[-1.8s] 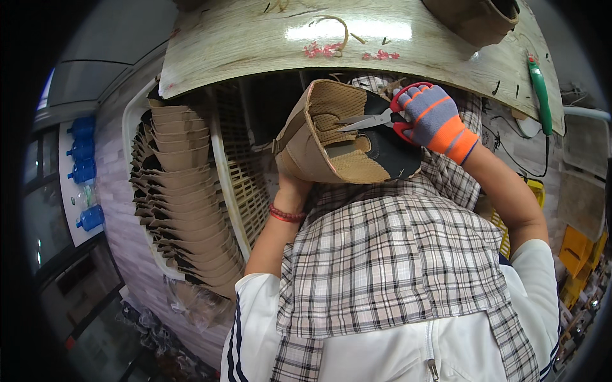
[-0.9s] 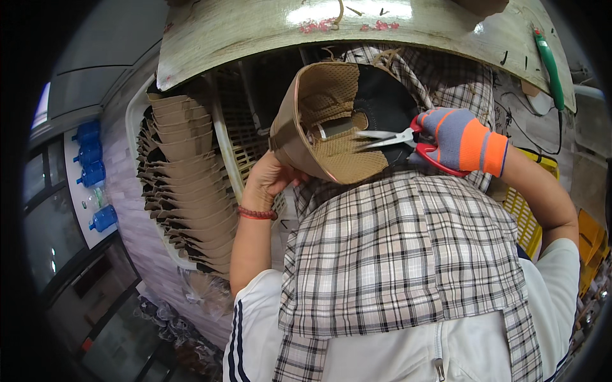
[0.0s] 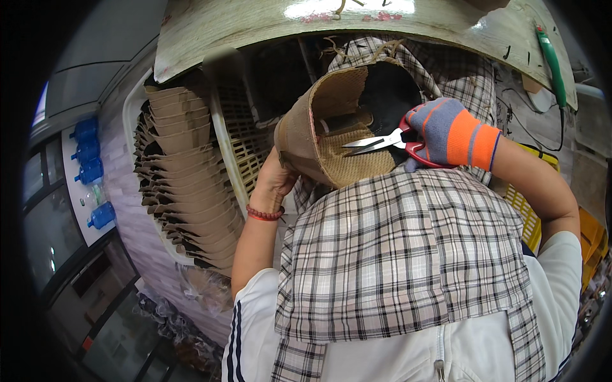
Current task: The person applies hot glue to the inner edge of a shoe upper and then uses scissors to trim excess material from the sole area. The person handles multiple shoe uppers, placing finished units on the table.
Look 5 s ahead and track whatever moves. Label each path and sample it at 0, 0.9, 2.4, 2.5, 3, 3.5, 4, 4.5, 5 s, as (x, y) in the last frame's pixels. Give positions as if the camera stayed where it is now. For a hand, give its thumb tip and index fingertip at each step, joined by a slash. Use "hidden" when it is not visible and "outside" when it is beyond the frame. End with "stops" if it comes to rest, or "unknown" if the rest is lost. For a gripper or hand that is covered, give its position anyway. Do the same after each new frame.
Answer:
red-handled scissors: (396, 138) (367, 126) (369, 135) (369, 135) (379, 114) (365, 112) (363, 119) (394, 125) (397, 102)
tan shoe upper: (342, 124) (337, 126) (336, 126) (336, 126) (337, 124) (336, 125) (335, 123) (334, 122) (339, 108)
left hand: (312, 156)/(311, 141) (310, 156)/(314, 144) (315, 159)/(315, 138) (315, 159)/(315, 138) (273, 113)/(286, 101) (292, 107)/(294, 95) (293, 107)/(296, 97) (298, 113)/(297, 98) (315, 96)/(315, 84)
right hand: (412, 146)/(410, 127) (381, 131)/(381, 113) (382, 159)/(403, 134) (384, 154)/(402, 134) (382, 116)/(417, 144) (365, 110)/(414, 137) (372, 131)/(402, 138) (402, 110)/(424, 159) (404, 89)/(420, 134)

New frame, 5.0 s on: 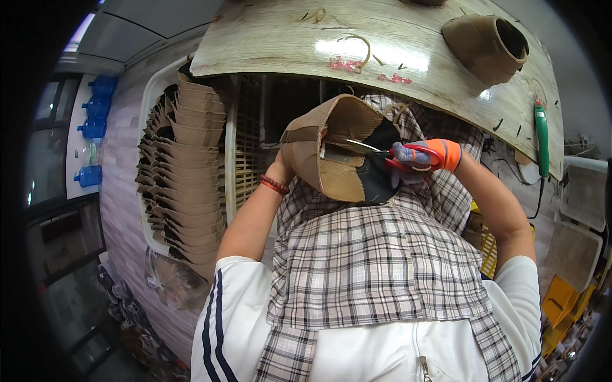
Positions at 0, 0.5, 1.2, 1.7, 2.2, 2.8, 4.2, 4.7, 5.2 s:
red-handled scissors: (387, 154) (402, 163) (420, 156) (428, 154) (432, 153) (400, 146) (391, 139) (395, 139) (412, 138)
tan shoe upper: (338, 149) (331, 150) (488, 31) (495, 47) stops
tan shoe upper: hidden outside outside outside outside (344, 147) (348, 140) (349, 141) (345, 148)
left hand: (320, 133)/(323, 122) (312, 126)/(321, 114) (512, 27)/(521, 35) outside outside (266, 134)/(295, 132) (311, 118)/(312, 120) (308, 122)/(312, 118) (296, 130)/(307, 125)
right hand: (395, 142)/(401, 186) (412, 177)/(405, 182) (436, 162)/(400, 183) (444, 161)/(403, 182) (442, 169)/(416, 176) (413, 157)/(417, 137) (406, 146)/(410, 131) (406, 149)/(413, 135) (414, 155)/(420, 139)

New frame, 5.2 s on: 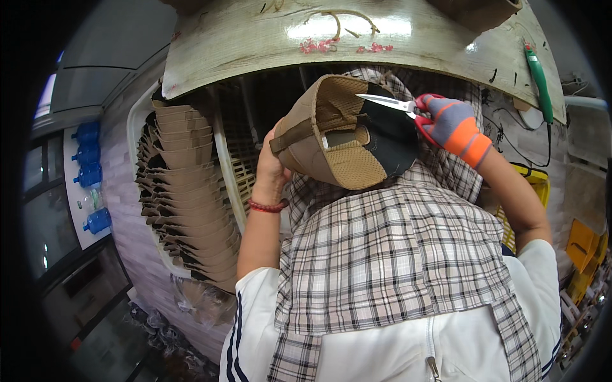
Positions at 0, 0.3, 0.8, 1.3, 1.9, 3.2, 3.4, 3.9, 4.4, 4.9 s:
red-handled scissors: (408, 107) (400, 161) (406, 152) (401, 160) (398, 161) (397, 142) (398, 147) (387, 151) (365, 157) (390, 141)
tan shoe upper: (341, 131) (338, 148) (337, 149) (336, 149) (338, 150) (338, 147) (338, 151) (335, 149) (332, 149) (338, 146)
left hand: (287, 125)/(297, 117) (310, 171)/(303, 158) (311, 174)/(303, 162) (310, 171)/(302, 160) (313, 171)/(305, 156) (310, 174)/(314, 160) (312, 176)/(316, 159) (313, 178)/(314, 157) (311, 176)/(311, 159) (291, 138)/(295, 129)
right hand: (414, 124)/(416, 106) (414, 169)/(413, 152) (417, 160)/(418, 145) (414, 166)/(414, 152) (411, 164)/(413, 149) (408, 160)/(413, 133) (407, 171)/(412, 135) (392, 186)/(406, 147) (370, 192)/(394, 156) (394, 160)/(418, 163)

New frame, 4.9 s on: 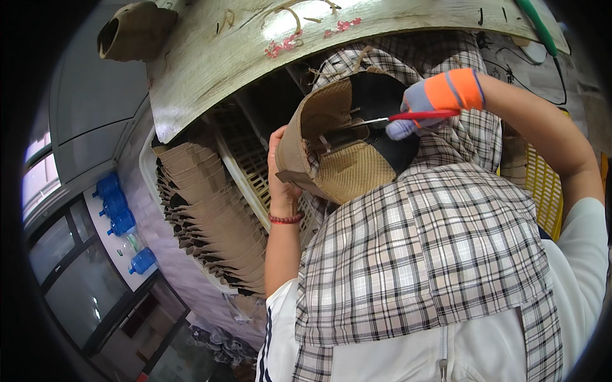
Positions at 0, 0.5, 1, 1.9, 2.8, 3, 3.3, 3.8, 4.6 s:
red-handled scissors: (387, 119) (350, 118) (381, 128) (416, 114) (428, 88) (432, 87) (428, 87) (443, 67) (391, 84)
tan shoe upper: (342, 137) (338, 136) (337, 139) (300, 163) hidden outside stops
tan shoe upper: hidden hidden hidden outside outside outside outside (276, 142) (333, 131)
left hand: (289, 147)/(290, 136) (281, 135)/(283, 125) (295, 132)/(297, 119) (260, 151)/(263, 125) unknown
right hand: (396, 140)/(425, 134) (344, 124)/(403, 132) (382, 122)/(424, 152) (433, 132)/(424, 126) (443, 100)/(426, 123) (451, 95)/(424, 120) (445, 96)/(422, 118) (444, 86)/(438, 79) (406, 96)/(399, 80)

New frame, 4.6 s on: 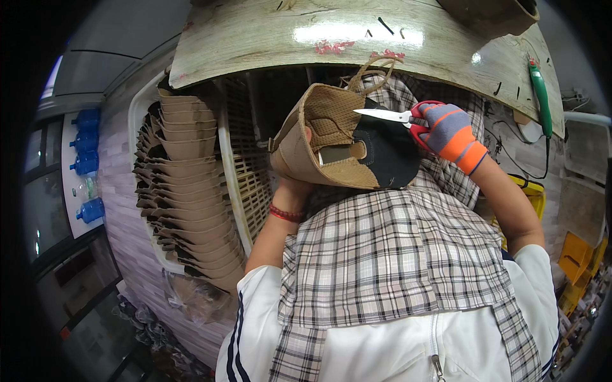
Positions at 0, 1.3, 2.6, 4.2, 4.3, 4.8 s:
red-handled scissors: (405, 117) (398, 122) (395, 166) (361, 160) (356, 162) (356, 159)
tan shoe upper: (339, 138) (339, 136) (337, 152) (330, 154) stops
left hand: (307, 129)/(315, 118) (309, 129)/(312, 117) (308, 175)/(301, 150) (308, 180)/(311, 168) stops
right hand: (414, 132)/(414, 116) (408, 127)/(410, 113) (406, 173)/(408, 158) (376, 166)/(378, 151) (371, 165)/(372, 150) (370, 162)/(371, 148)

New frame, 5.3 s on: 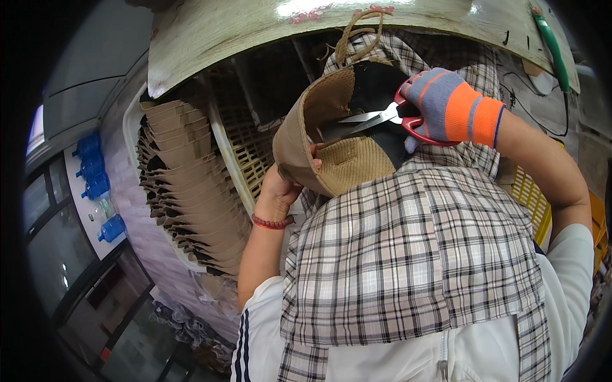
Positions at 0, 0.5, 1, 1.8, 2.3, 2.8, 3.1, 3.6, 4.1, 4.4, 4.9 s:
red-handled scissors: (391, 113) (391, 124) (363, 134) (364, 109) (359, 106) (413, 111) (415, 106) (418, 112) (397, 105) (410, 114) (386, 78)
tan shoe upper: (338, 130) (339, 130) (334, 130) (336, 125) (339, 123) (342, 106) (342, 109) (347, 112) (344, 115) (347, 113) (328, 92)
left hand: (316, 163)/(316, 145) (316, 165)/(314, 143) (316, 165)/(311, 148) (272, 116)/(283, 109) (274, 110)/(286, 102) (303, 88)/(307, 74) (305, 95)/(306, 81) (302, 98)/(308, 87) (304, 95)/(311, 82) (306, 99)/(311, 87) (303, 84)/(302, 72)
right hand: (408, 142)/(410, 99) (402, 156)/(416, 118) (381, 160)/(392, 127) (366, 114)/(409, 131) (355, 122)/(405, 126) (427, 88)/(437, 155) (426, 95)/(441, 137) (433, 107)/(449, 143) (404, 102)/(428, 135) (419, 140)/(424, 124) (397, 87)/(399, 69)

